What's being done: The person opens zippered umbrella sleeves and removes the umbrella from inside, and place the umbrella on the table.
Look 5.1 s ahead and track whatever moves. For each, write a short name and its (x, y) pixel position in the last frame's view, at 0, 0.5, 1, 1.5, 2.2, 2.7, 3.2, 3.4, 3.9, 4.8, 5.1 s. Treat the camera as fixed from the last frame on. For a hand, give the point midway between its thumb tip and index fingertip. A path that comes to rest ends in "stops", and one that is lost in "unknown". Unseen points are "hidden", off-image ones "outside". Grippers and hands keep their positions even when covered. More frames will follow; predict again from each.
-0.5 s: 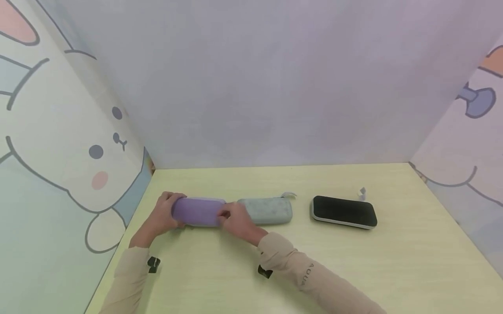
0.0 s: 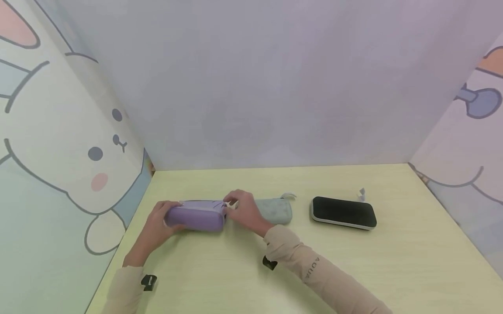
purple zippered umbrella case: (196, 218) (197, 226) (195, 231) (195, 233) (195, 233) (195, 233) (195, 232) stops
folded lavender umbrella: (201, 206) (201, 206) (198, 212) (197, 212) (197, 212) (197, 212) (196, 211) (195, 211) (195, 200) (199, 184) (203, 187)
left hand: (180, 219) (179, 229) (178, 242) (176, 255) (176, 260) (176, 259) (175, 257) (174, 256) stops
right hand: (223, 207) (221, 205) (213, 211) (212, 215) (211, 216) (209, 217) (209, 216) (209, 214) (212, 203) (213, 186) (215, 187)

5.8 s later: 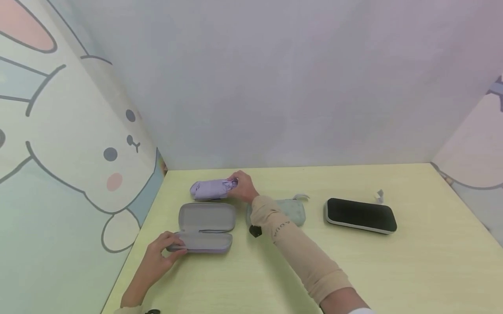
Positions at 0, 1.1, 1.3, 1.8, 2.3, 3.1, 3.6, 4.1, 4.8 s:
left hand: (182, 254) (182, 252) (183, 249) (190, 232) (203, 219) (235, 209) (247, 209) (259, 213) (262, 216)
right hand: (228, 189) (232, 186) (233, 185) (236, 179) (247, 173) (282, 176) (297, 185) (303, 194) (301, 199)

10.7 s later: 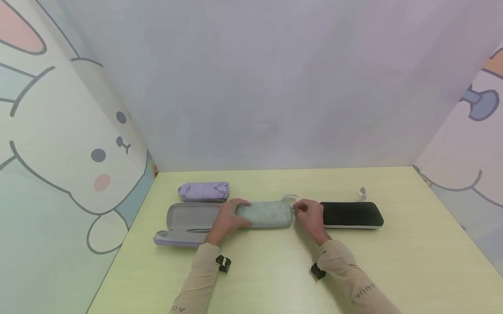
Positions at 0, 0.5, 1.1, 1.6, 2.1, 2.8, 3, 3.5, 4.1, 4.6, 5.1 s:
right hand: (297, 211) (297, 213) (298, 216) (298, 219) (298, 221) (297, 225) (298, 226) (295, 230) (294, 232) (293, 233) (288, 235)

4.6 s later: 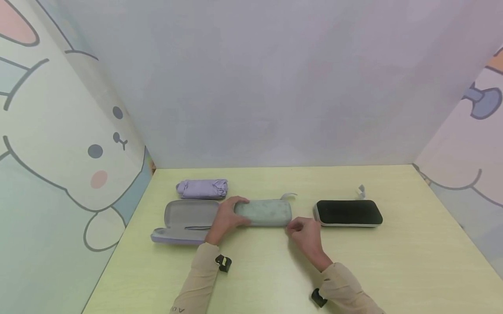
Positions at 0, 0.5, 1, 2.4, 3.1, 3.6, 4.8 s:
right hand: (291, 231) (287, 233) (285, 233) (273, 233) (269, 232) (266, 232) (264, 232)

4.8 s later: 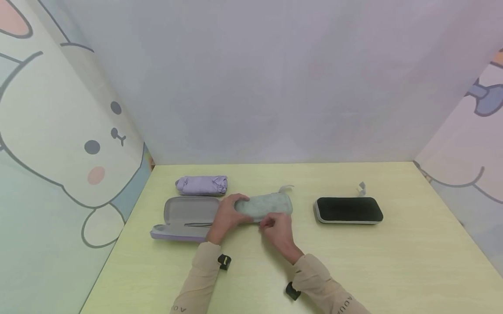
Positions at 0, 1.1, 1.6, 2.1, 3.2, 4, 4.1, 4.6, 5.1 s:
left hand: (251, 212) (254, 217) (252, 220) (253, 220) (255, 221) (257, 222) stops
right hand: (264, 229) (272, 227) (275, 225) (277, 226) (277, 229) (276, 234) (276, 235) (274, 239) (275, 240)

